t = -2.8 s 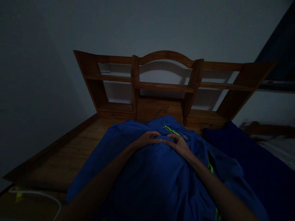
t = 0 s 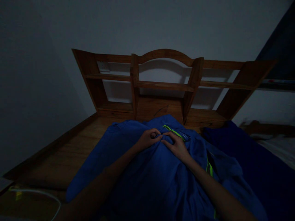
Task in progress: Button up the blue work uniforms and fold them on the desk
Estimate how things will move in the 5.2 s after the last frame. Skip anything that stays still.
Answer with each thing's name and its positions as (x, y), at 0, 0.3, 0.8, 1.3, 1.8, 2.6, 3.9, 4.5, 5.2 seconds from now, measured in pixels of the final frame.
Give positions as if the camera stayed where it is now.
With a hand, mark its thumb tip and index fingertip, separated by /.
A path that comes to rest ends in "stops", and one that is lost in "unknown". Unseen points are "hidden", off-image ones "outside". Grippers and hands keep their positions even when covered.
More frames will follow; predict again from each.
right hand: (164, 140)/(163, 135) (164, 139)/(163, 136) (174, 133)/(171, 131) (169, 136)/(168, 127) (166, 141)/(165, 138) (168, 137)/(166, 135) (167, 137)/(166, 136) stops

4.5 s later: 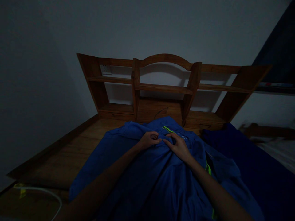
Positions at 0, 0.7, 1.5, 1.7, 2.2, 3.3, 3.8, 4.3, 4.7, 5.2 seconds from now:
light blue work jacket: (158, 170) (158, 170) (157, 171) (156, 169) (155, 182) (99, 140) (90, 141) (87, 141) stops
dark blue work jacket with reflective stripe: (252, 168) (252, 168) (252, 168) (252, 168) (252, 168) (252, 168) (252, 168) (258, 172) (256, 172) (257, 130)
left hand: (162, 141)/(160, 138) (161, 140)/(162, 138) (156, 132)/(157, 130) (158, 149)/(158, 136) (134, 132)/(144, 136) unknown
right hand: (166, 140)/(166, 137) (165, 140)/(165, 138) (173, 142)/(177, 150) (198, 191)/(210, 203) (174, 172)/(175, 144) (128, 83)/(117, 74) (180, 159)/(175, 158) (223, 158)/(230, 155) (230, 148)/(227, 149) unknown

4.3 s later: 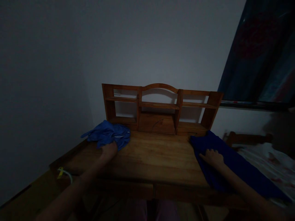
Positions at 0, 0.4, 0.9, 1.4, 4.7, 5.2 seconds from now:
dark blue work jacket with reflective stripe: (230, 166) (228, 165) (209, 128) (187, 143) (152, 166) (143, 131)
right hand: (202, 154)/(207, 152) (204, 145)/(203, 146) unknown

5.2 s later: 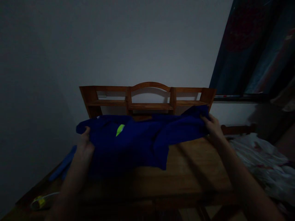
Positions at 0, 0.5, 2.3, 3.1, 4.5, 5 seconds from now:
dark blue work jacket with reflective stripe: (136, 141) (156, 169) (157, 172) (158, 160) (158, 158) (159, 162)
left hand: (93, 128)/(99, 128) (110, 145)/(101, 137) (130, 157)/(133, 150) (127, 144)/(133, 140) (134, 148)/(136, 148) (134, 149)/(136, 147)

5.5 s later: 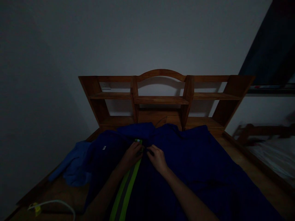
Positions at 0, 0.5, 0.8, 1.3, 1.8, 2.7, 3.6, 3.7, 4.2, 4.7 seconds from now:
dark blue work jacket with reflective stripe: (171, 172) (171, 174) (170, 174) (168, 171) (163, 166) (163, 169) stops
left hand: (141, 153)/(145, 149) (142, 151)/(146, 149) (139, 147)/(143, 145) (146, 152)/(148, 145) (168, 155)/(169, 151) (166, 154)/(169, 154) stops
right hand: (149, 152)/(146, 149) (149, 153)/(146, 152) (152, 158)/(148, 144) (173, 158)/(167, 154) (176, 154)/(170, 150) (176, 153)/(171, 150) (173, 154)/(169, 153) (173, 154)/(169, 154) (172, 155)/(171, 157) (172, 153)/(170, 154)

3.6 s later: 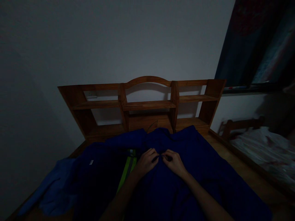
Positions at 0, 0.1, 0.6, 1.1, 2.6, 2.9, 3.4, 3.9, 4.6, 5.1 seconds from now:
dark blue work jacket with reflective stripe: (157, 175) (157, 175) (157, 175) (157, 175) (157, 176) (157, 176) (157, 176) (157, 177) (158, 176) (165, 178)
left hand: (158, 158)/(161, 157) (158, 158)/(161, 157) (158, 158)/(160, 157) (157, 159)/(160, 158) (158, 158)/(162, 157) (158, 157)/(161, 157) (158, 155)/(159, 156) (160, 156)/(159, 157) (159, 157)/(160, 157) (181, 168)/(179, 164)
right hand: (165, 157)/(161, 157) (165, 158)/(162, 158) (164, 159)/(164, 161) (164, 157)/(163, 158) (165, 154)/(165, 157) (165, 154)/(165, 158) (165, 153)/(166, 159) (165, 153)/(167, 161) (189, 155)/(188, 159) (191, 174)/(187, 164)

